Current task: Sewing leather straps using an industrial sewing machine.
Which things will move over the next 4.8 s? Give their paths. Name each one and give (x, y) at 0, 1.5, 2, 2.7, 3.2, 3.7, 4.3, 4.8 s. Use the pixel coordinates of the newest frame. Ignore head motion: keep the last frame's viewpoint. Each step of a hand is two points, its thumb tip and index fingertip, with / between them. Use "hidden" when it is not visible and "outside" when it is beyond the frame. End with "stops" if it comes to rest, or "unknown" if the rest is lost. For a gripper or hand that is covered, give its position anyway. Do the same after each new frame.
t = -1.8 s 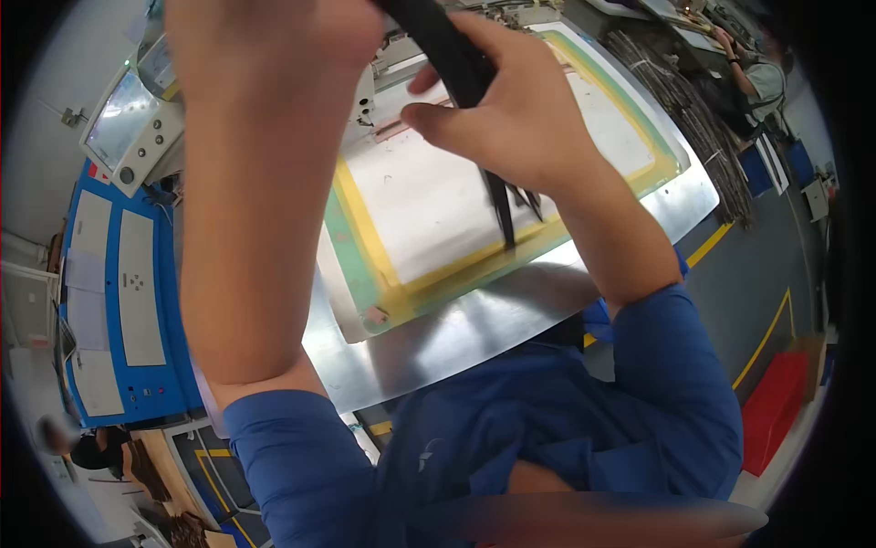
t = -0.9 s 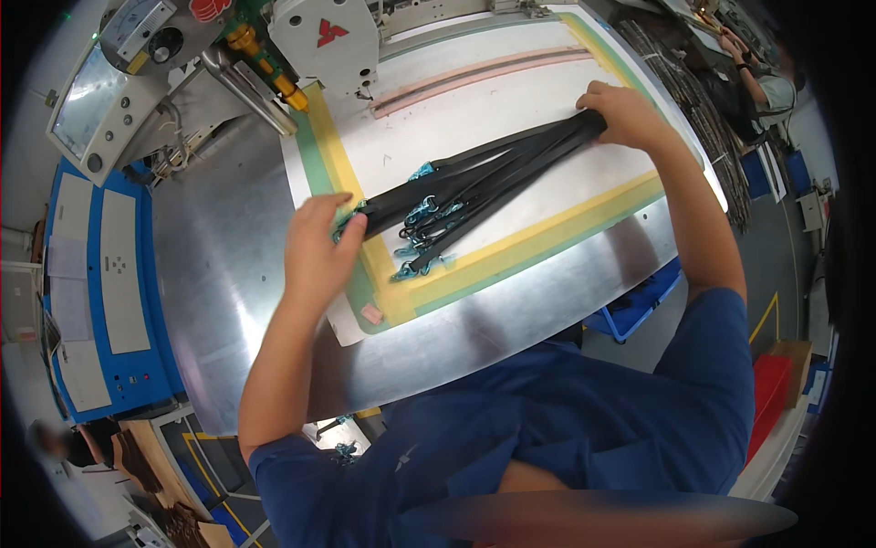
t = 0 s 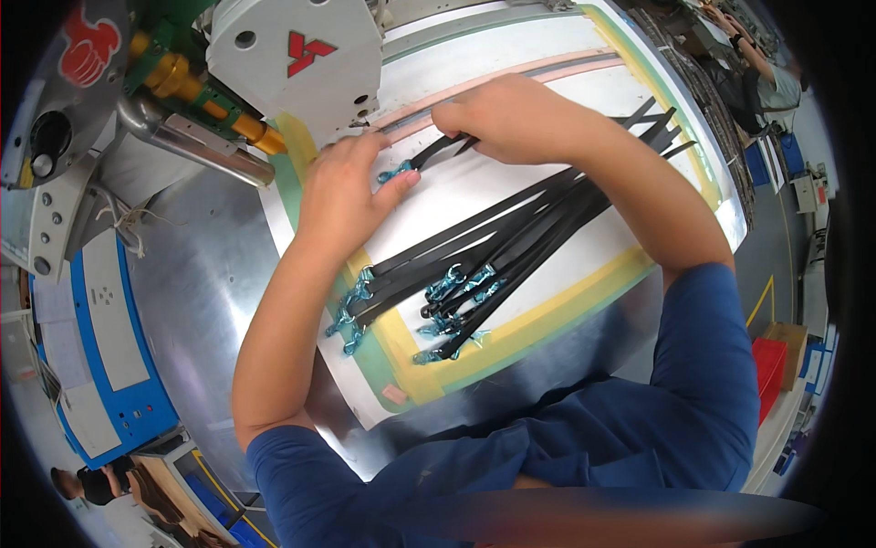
black leather strap with blue clasp: (527, 121) (510, 89) (507, 86) (487, 88) (501, 82) (497, 84) (495, 82) (490, 86)
small black thread snips: (468, 144) (421, 133) (414, 128) hidden hidden hidden (414, 148) (407, 152)
left hand: (413, 176)/(384, 147) (351, 166)/(368, 141) (352, 166)/(371, 138) (344, 173)/(360, 143) (346, 171)/(360, 138) (352, 165)/(367, 133) (388, 180)/(368, 136) (391, 180)/(369, 142)
right hand: (476, 139)/(465, 127) (423, 119)/(398, 128) (412, 128)/(400, 123) (512, 79)/(519, 54) (620, 55)/(636, 41) (624, 65)/(622, 64) (426, 139)/(416, 139) (426, 138)/(422, 136)

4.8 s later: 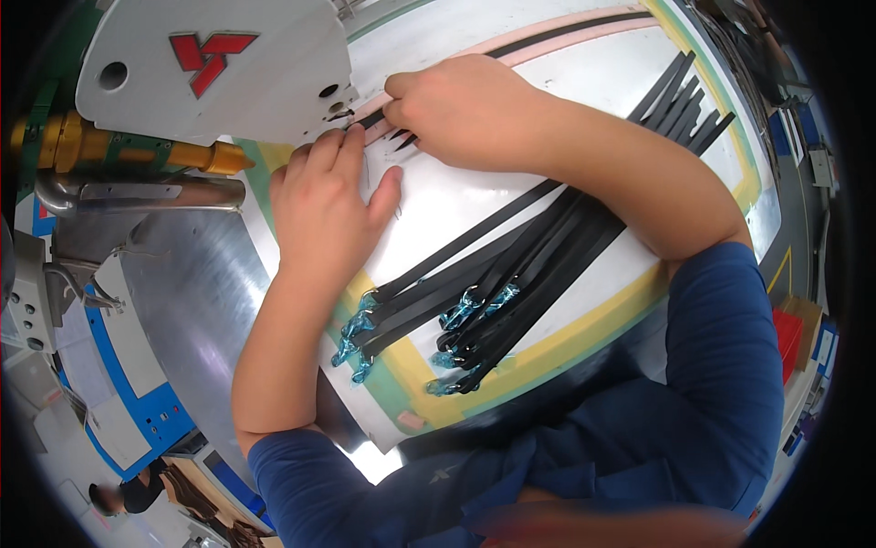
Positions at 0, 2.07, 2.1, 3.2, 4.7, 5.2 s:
small black thread snips: (407, 138) (409, 142) (408, 142) (451, 91) (558, 46) (587, 37)
left hand: (389, 175)/(358, 131) (398, 175)/(359, 128) (399, 175)/(360, 127) (416, 147)/(370, 110) (512, 112)/(454, 68) (531, 106)/(474, 59)
right hand: (428, 119)/(423, 118) (421, 124)/(419, 120) (421, 124)/(420, 120) (479, 79)/(434, 76) (584, 43)/(540, 35) (610, 36)/(568, 26)

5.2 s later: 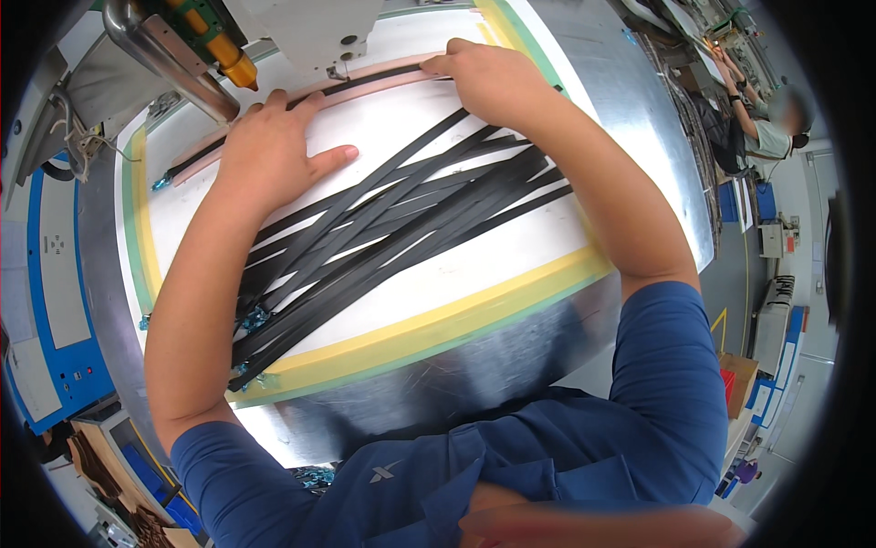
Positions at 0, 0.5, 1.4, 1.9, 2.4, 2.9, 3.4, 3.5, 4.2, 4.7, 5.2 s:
bundle of black straps with blue clasps: (397, 219) (397, 219) (397, 219) (397, 219) (397, 219) (397, 219) (397, 219) (397, 219) (436, 213) (483, 189) (483, 189)
black leather strap with blue clasp: (342, 86) (334, 90) (288, 108) (294, 105) (285, 108) (325, 92) (330, 90) (324, 92) (370, 77) (429, 64) (447, 62)
small black thread snips: (446, 78) hidden hidden hidden hidden (485, 75) (473, 53) (477, 46) hidden hidden hidden
left hand: (345, 150)/(309, 102) (360, 145)/(322, 99) (409, 127)/(368, 84) (445, 123)/(408, 71) (389, 130)/(351, 84) (183, 201)/(174, 168) (187, 192)/(182, 160) (185, 194)/(179, 162) (234, 173)/(216, 143) (324, 172)/(308, 112) (368, 148)/(346, 96)
right hand: (473, 76)/(431, 67) (496, 75)/(454, 64) (483, 75)/(449, 69) (471, 87)/(438, 76) (471, 83)/(436, 70) (495, 77)/(476, 57) (489, 62)/(471, 49) (491, 58)/(477, 43) (532, 227)/(467, 146) (483, 133)/(465, 97) (439, 80)/(425, 78)

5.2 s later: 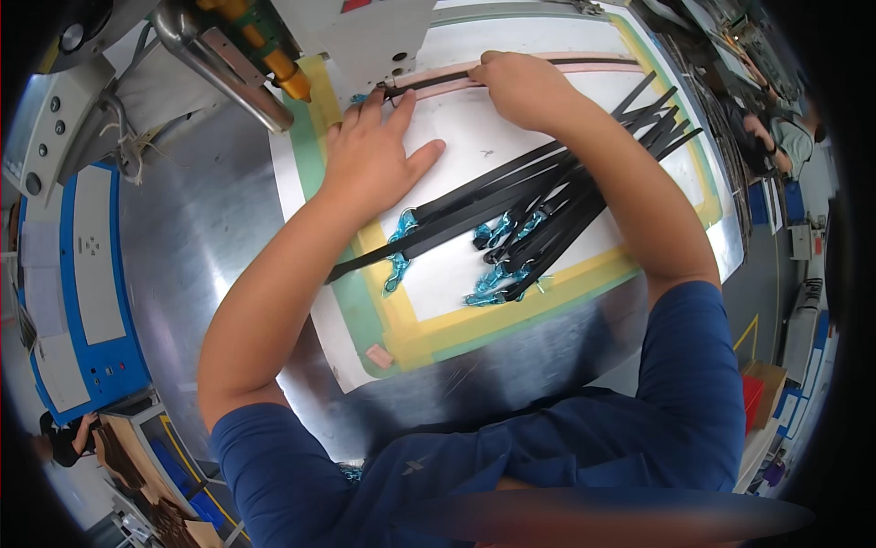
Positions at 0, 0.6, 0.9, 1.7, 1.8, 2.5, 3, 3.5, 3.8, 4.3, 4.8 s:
small black thread snips: hidden (469, 94) (445, 109) (472, 106) (467, 108) (443, 110) (447, 106) (451, 106) (451, 105) (445, 106) (437, 107)
left hand: (434, 150)/(408, 96) (366, 131)/(354, 99) (393, 138)/(383, 109) (414, 138)/(399, 99) (399, 130)/(389, 99) (388, 135)/(376, 94) (396, 134)/(376, 93) stops
right hand: (501, 83)/(485, 80) (488, 89)/(480, 87) (454, 109)/(426, 97) (467, 110)/(450, 96) (465, 112)/(446, 97) (448, 113)/(427, 90) (449, 114)/(427, 90) (453, 111)/(430, 87) (454, 110)/(430, 87) (455, 110)/(429, 86) (450, 100)/(438, 91)

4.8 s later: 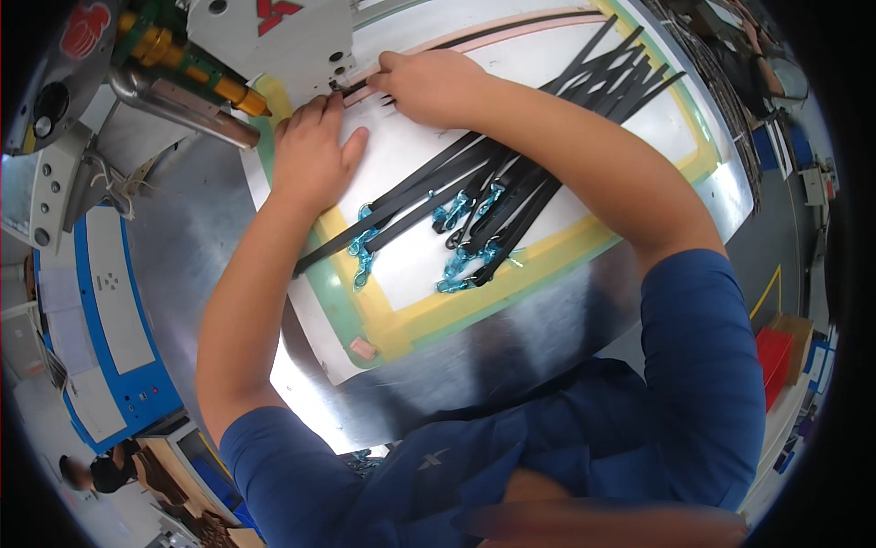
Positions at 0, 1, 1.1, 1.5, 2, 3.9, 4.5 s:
black leather strap with blue clasp: (463, 38) (472, 42) (470, 43) (455, 54) (458, 54) (416, 71) (410, 73)
small black thread snips: (391, 100) (427, 87) (437, 83) (474, 69) (500, 60) (531, 54) (523, 58)
left hand: (358, 135)/(336, 95) (408, 126)/(375, 86) (415, 125)/(381, 85) (432, 116)/(399, 75) (463, 105)/(426, 65) unknown
right hand: (401, 91)/(390, 84) (441, 85)/(418, 76) (450, 81)/(427, 72) (485, 67)/(461, 58) (518, 56)/(493, 52) (545, 53)/(520, 44) (535, 59)/(511, 52)

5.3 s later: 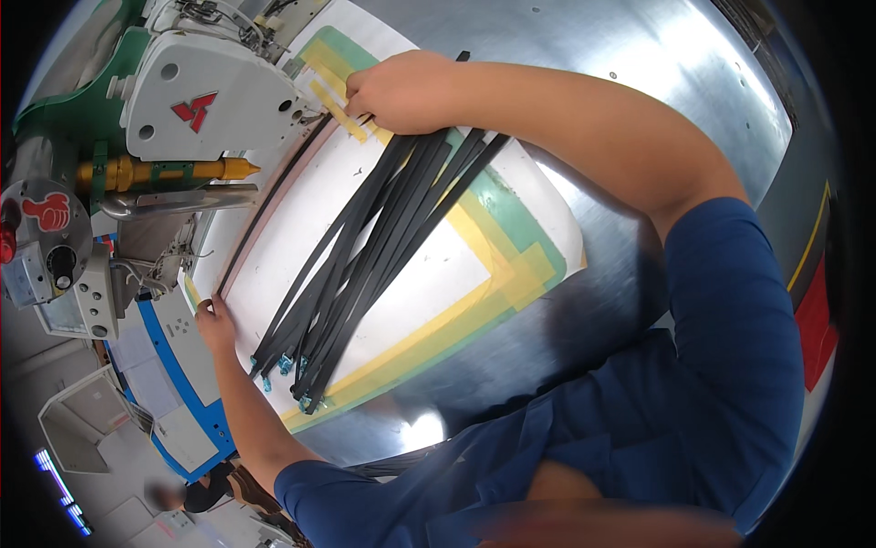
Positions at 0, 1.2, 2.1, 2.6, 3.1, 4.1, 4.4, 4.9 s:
black leather strap with blue clasp: (267, 199) (301, 256) (296, 149) hidden (814, 188) hidden hidden hidden
black leather strap with blue clasp: hidden hidden hidden hidden hidden (395, 181) (403, 199) (326, 159)
small black thread snips: (367, 119) (330, 151) hidden hidden hidden hidden hidden hidden
left hand: (215, 293)/(209, 301) (258, 420)/(255, 417) (248, 373)/(233, 366) (251, 353)/(244, 347) (248, 349)/(243, 344) (277, 350)/(270, 340) (286, 311)/(283, 299) (233, 287)/(224, 273)
right hand: (389, 111)/(362, 112) (358, 142)/(340, 141) outside unknown

